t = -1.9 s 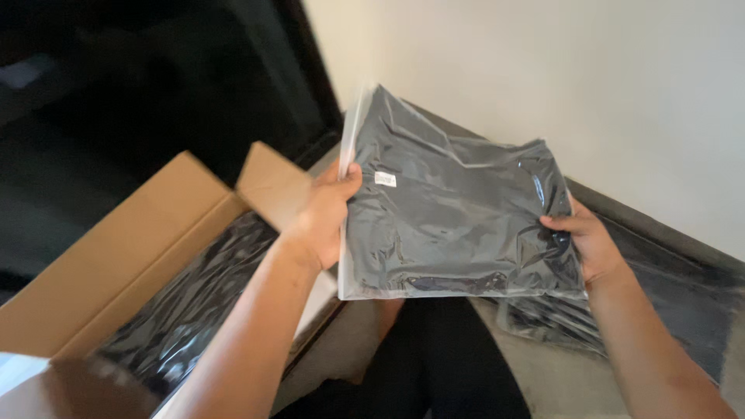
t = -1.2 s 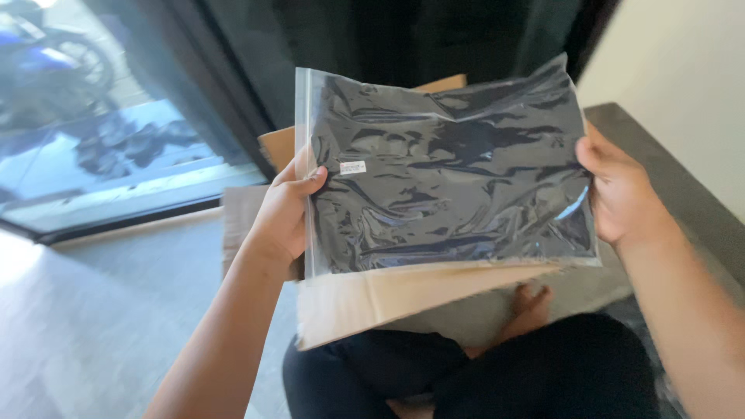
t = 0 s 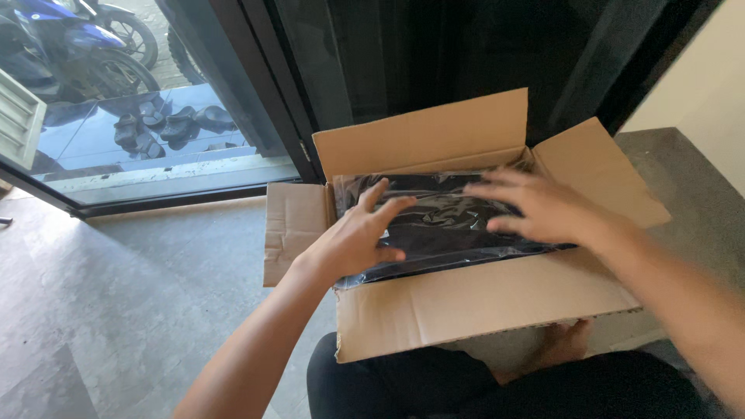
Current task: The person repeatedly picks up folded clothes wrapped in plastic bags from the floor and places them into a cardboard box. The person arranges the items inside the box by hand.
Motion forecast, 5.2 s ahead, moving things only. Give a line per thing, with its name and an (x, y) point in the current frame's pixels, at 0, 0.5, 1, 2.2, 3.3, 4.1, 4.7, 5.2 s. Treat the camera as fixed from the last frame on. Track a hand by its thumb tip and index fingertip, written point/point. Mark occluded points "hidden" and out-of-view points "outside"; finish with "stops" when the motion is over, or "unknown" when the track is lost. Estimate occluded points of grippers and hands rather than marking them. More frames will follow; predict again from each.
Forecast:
black garment in clear plastic bag: (440, 223) (439, 225) (438, 228) (434, 220) (445, 222) (492, 196) stops
left hand: (406, 261)/(411, 202) (403, 284)/(400, 214) (397, 281)/(404, 221) (409, 275)/(401, 217) (419, 227)/(414, 205) outside outside outside
right hand: (489, 225)/(468, 195) (481, 273)/(455, 211) (484, 277)/(452, 214) (466, 260)/(441, 219) (485, 203)/(480, 181) outside outside outside

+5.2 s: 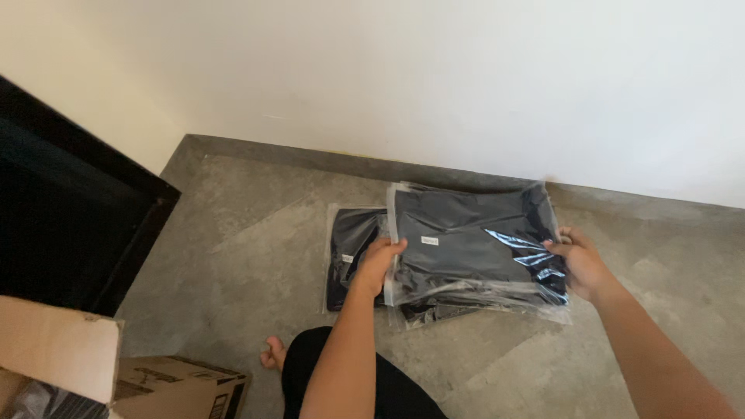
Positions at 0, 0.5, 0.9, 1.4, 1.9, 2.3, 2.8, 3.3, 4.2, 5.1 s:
black garment in clear plastic bag: (475, 247) (474, 252) (469, 252) (403, 226) (223, 294) outside outside outside outside outside
left hand: (409, 239)/(400, 241) (392, 238)/(391, 237) (390, 238)/(386, 238) (306, 207)/(314, 209) (87, 309)/(110, 307) outside outside outside outside outside
right hand: (544, 244)/(546, 233) (545, 241)/(540, 226) (541, 240)/(537, 229) (482, 206)/(482, 183) (318, 230)/(313, 214) (109, 282)/(93, 260) (5, 390)/outside outside outside outside

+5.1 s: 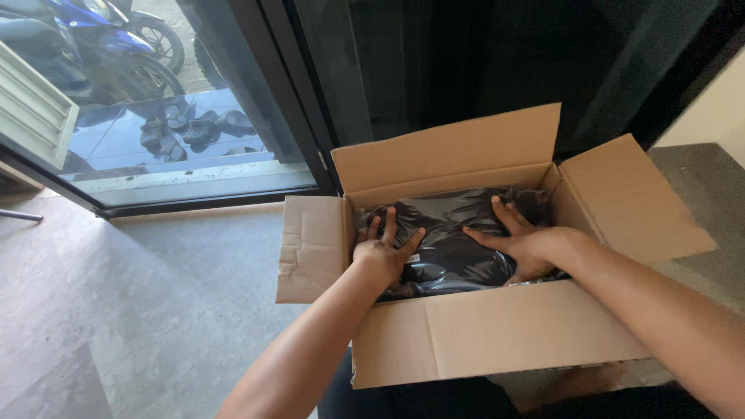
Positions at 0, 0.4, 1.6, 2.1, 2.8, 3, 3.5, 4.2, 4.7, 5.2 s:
black garment in clear plastic bag: (454, 242) (451, 235) (452, 229) (450, 229) (418, 209) stops
left hand: (401, 280)/(418, 232) (399, 265)/(420, 231) (422, 269)/(425, 226) (420, 257)/(418, 240) (593, 260)/(592, 230) outside outside outside outside outside
right hand: (501, 295)/(466, 231) (502, 287)/(450, 234) (514, 269)/(491, 234) (495, 263)/(490, 252) (724, 253)/(708, 233) outside outside outside outside outside

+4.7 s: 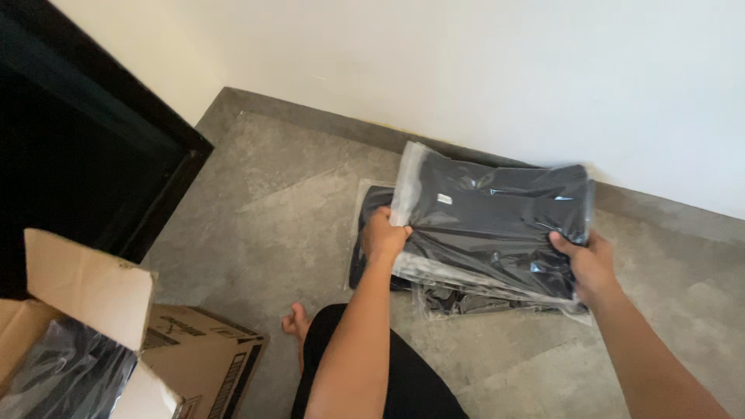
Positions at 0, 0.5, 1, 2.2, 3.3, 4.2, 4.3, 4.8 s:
black garment in clear plastic bag: (495, 223) (477, 232) (476, 239) (449, 222) outside outside outside outside
left hand: (410, 231)/(396, 219) (387, 223)/(388, 224) (406, 218)/(386, 223) (347, 197)/(355, 170) outside outside outside outside
right hand: (550, 234)/(559, 230) (549, 240)/(566, 236) (567, 239)/(564, 241) (528, 211)/(528, 212) (132, 254)/(114, 235) (50, 378)/outside outside (166, 393)/(76, 361)

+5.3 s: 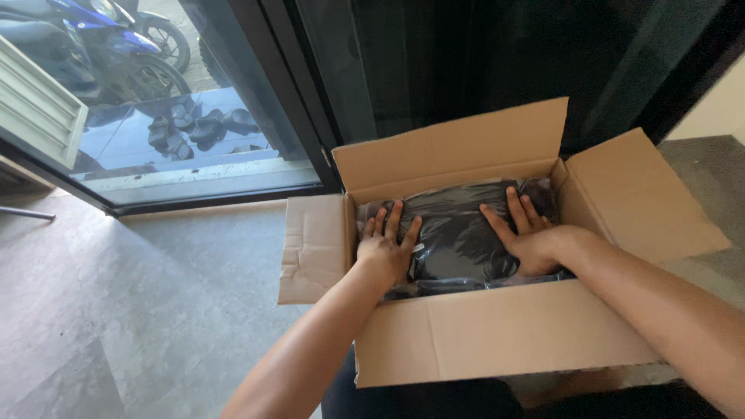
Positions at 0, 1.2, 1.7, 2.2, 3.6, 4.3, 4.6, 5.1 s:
black garment in clear plastic bag: (456, 236) (460, 230) (458, 228) (460, 227) (483, 201) stops
left hand: (408, 275)/(416, 221) (414, 273)/(441, 236) (417, 271)/(427, 230) (422, 260)/(423, 226) outside outside/(742, 403) outside outside
right hand: (505, 290)/(486, 210) (516, 281)/(486, 220) (521, 272)/(498, 226) (527, 260)/(505, 229) outside outside outside outside

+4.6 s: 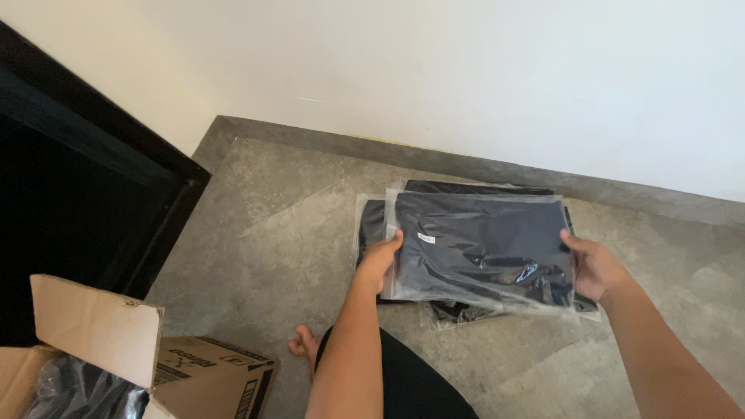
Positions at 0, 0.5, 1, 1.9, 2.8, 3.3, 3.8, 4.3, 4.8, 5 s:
navy garment in clear plastic bag: (483, 250) (488, 262) (479, 244) (254, 255) outside outside outside outside outside outside
left hand: (401, 228)/(393, 242) (401, 232)/(406, 247) (388, 232)/(386, 225) (75, 348)/(52, 293) outside outside outside outside outside outside
right hand: (559, 234)/(545, 238) (565, 239)/(542, 239) (548, 247)/(539, 232) (365, 188)/(350, 168) (93, 378)/(34, 326) outside outside outside outside outside

